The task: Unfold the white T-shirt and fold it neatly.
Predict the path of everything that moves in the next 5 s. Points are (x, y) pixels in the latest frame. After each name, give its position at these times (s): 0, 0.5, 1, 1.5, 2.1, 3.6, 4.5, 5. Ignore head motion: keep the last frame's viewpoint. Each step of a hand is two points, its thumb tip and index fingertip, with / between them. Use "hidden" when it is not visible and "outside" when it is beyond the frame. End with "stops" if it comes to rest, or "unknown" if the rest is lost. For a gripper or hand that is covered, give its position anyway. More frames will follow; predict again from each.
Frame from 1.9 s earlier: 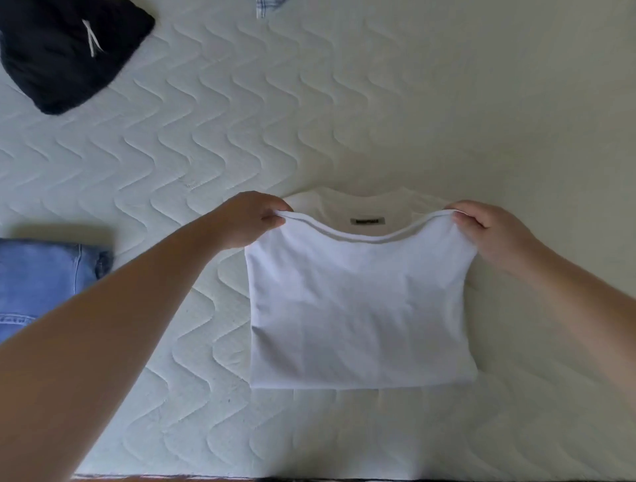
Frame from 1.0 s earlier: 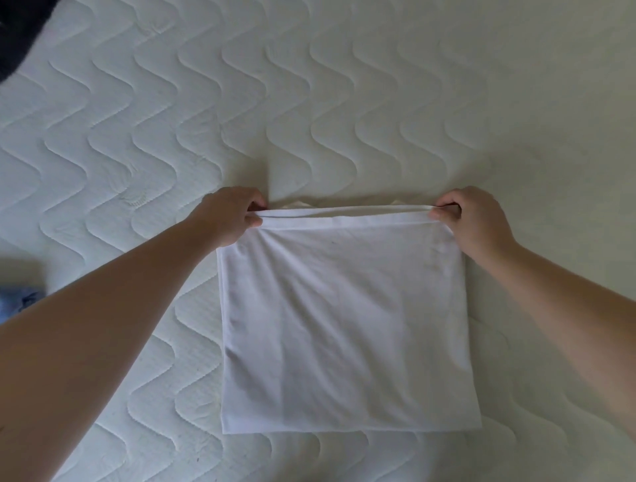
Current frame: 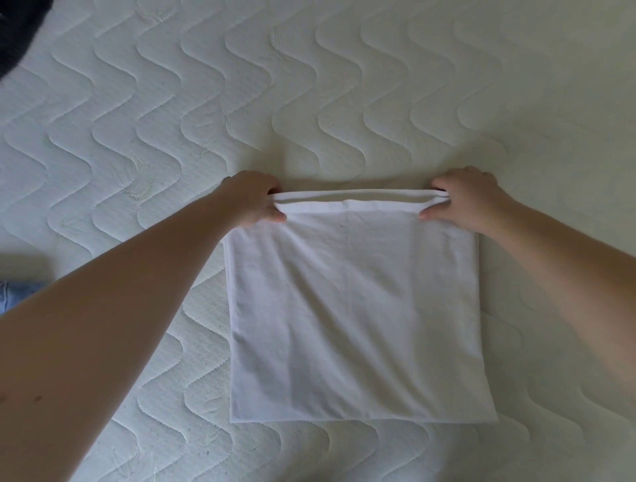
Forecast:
white printed T-shirt: (358, 308) (358, 309) (379, 135) (343, 265) (343, 291) (343, 291) (342, 278) (342, 277)
left hand: (285, 216)/(278, 199) (276, 214)/(268, 208) (50, 27)/outside (230, 365)/(254, 341) (241, 399)/(227, 364) (227, 348)/(240, 360) (240, 338)/(222, 333) (224, 324)/(221, 322)
right hand: (418, 216)/(433, 201) (450, 219)/(454, 211) outside (469, 371)/(453, 346) (448, 396)/(452, 364) (468, 359)/(459, 359) (454, 339)/(455, 345) (449, 347)/(466, 352)

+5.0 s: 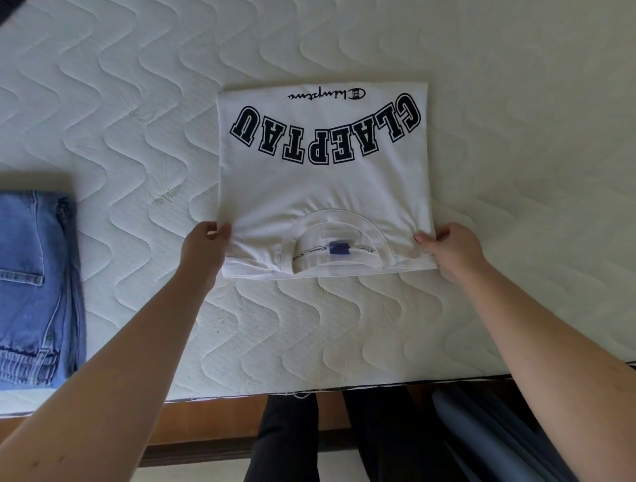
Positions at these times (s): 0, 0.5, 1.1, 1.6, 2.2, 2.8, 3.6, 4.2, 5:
white printed T-shirt: (326, 181) (326, 186) (327, 211) (306, 221) (301, 222) (298, 220) (305, 229) (308, 227) outside
left hand: (226, 225)/(223, 227) (242, 252)/(239, 253) (219, 248)/(216, 252) (192, 243)/(179, 229) (231, 297)/(227, 292) (298, 335)/(292, 338) (338, 325)/(339, 335) (345, 315)/(340, 303) outside
right hand: (417, 235)/(431, 242) (418, 240)/(427, 256) (400, 294)/(406, 299) (347, 327)/(366, 334) (312, 268)/(315, 264) (263, 258)/(247, 248) (209, 226)/(173, 211) (217, 225)/(207, 208) (242, 333)/(235, 324)

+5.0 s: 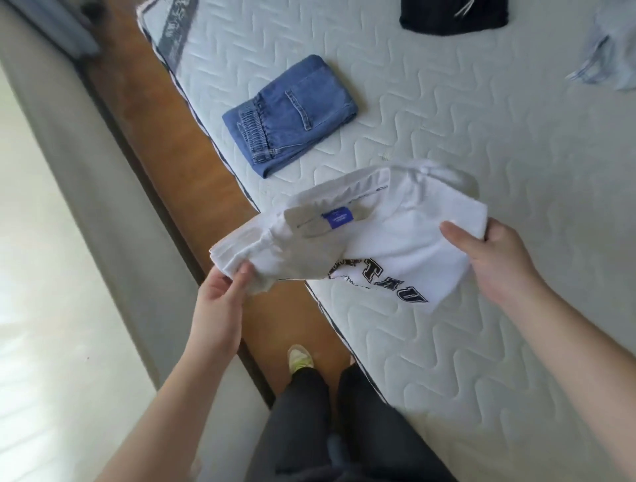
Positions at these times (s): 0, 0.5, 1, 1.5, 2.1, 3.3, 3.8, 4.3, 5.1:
white printed T-shirt: (368, 244) (304, 302) (180, 263) outside outside outside outside outside outside
left hand: (251, 259)/(258, 249) (130, 281)/(149, 260) (4, 261)/(29, 256) outside outside outside outside outside outside
right hand: (441, 225)/(441, 222) (431, 241)/(433, 239) (300, 168)/(302, 170) (79, 45)/(81, 50) outside outside outside outside outside

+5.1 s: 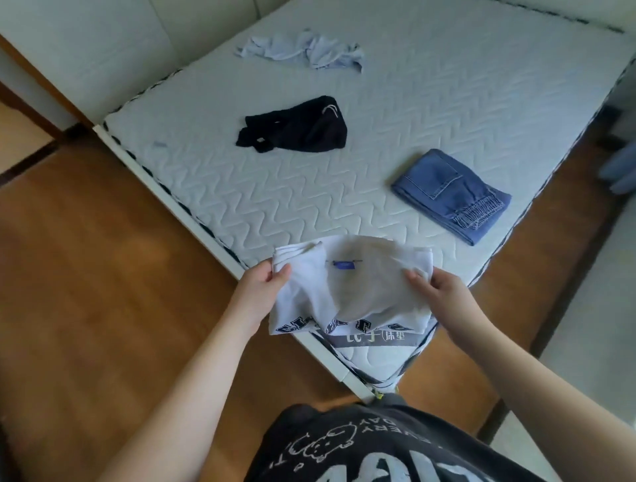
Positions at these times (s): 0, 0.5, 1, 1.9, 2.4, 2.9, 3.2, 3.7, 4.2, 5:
white printed T-shirt: (352, 291) (350, 281) (348, 302) (381, 278) (394, 273) stops
left hand: (291, 266)/(296, 266) (304, 235)/(307, 237) (316, 244)/(319, 246) (364, 217)/(364, 221) (382, 204)/(383, 203) (348, 256)/(347, 254) (335, 259)/(333, 259) (358, 284)/(365, 269) (369, 256)/(375, 242) (390, 241)/(396, 225)
right hand: (407, 269)/(411, 291) (407, 287)/(398, 300) (400, 328)/(396, 328) (443, 286)/(439, 280) (468, 261)/(470, 263) (420, 307)/(425, 328) (418, 319)/(418, 331) (383, 301)/(401, 294) (411, 290)/(434, 290) (427, 269)/(450, 262)

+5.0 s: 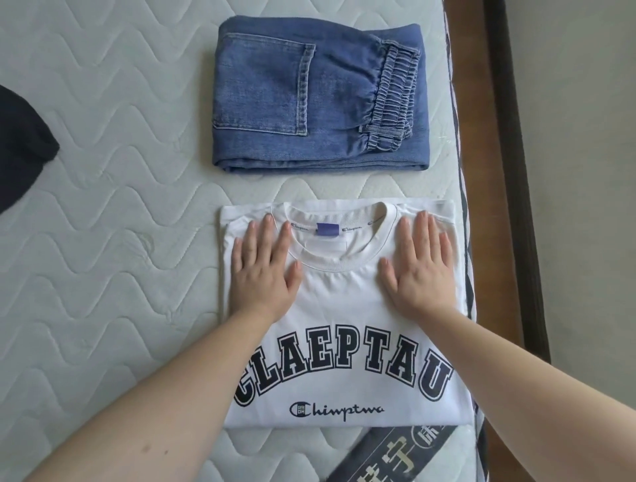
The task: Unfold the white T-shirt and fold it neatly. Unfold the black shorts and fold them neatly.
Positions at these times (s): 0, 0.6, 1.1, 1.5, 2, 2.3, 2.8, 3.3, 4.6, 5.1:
left hand: (295, 261)/(281, 224) (300, 285)/(281, 245) (285, 393)/(260, 354) (253, 462)/(234, 407) outside unknown
right hand: (385, 259)/(408, 219) (371, 289)/(390, 250) (399, 390)/(418, 349) (414, 439)/(439, 387) outside unknown

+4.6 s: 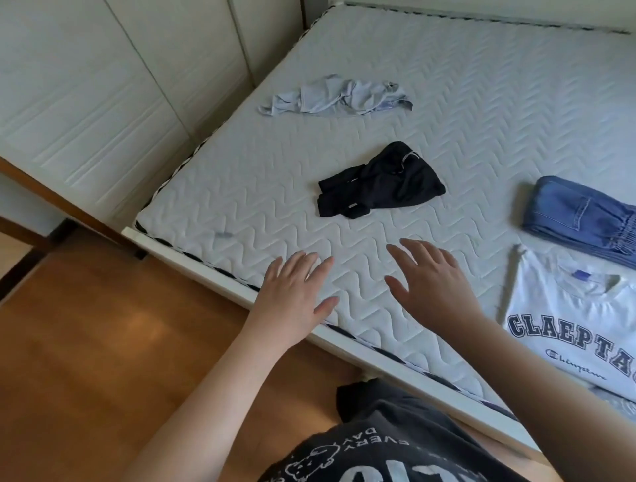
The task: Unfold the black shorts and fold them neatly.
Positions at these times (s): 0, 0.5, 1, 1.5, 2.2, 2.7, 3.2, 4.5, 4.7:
black drawstring shorts: (386, 183) (386, 183) (386, 183) (386, 183) (386, 183) (386, 183) (381, 205) (360, 244) (364, 229)
left hand: (335, 293)/(329, 254) (328, 215)/(328, 189) (324, 182)/(336, 167) (321, 194)/(331, 187) (358, 190)/(366, 173) (376, 171)/(369, 151) (369, 203)/(367, 201) (350, 216)/(356, 210) (344, 194)/(348, 190)
right hand: (388, 277)/(393, 246) (371, 205)/(381, 183) (351, 210)/(370, 194) (356, 198)/(371, 181) (377, 192)/(388, 183) (399, 182)/(416, 165) (407, 203)/(404, 192) (399, 246)/(404, 248) (403, 227)/(407, 228)

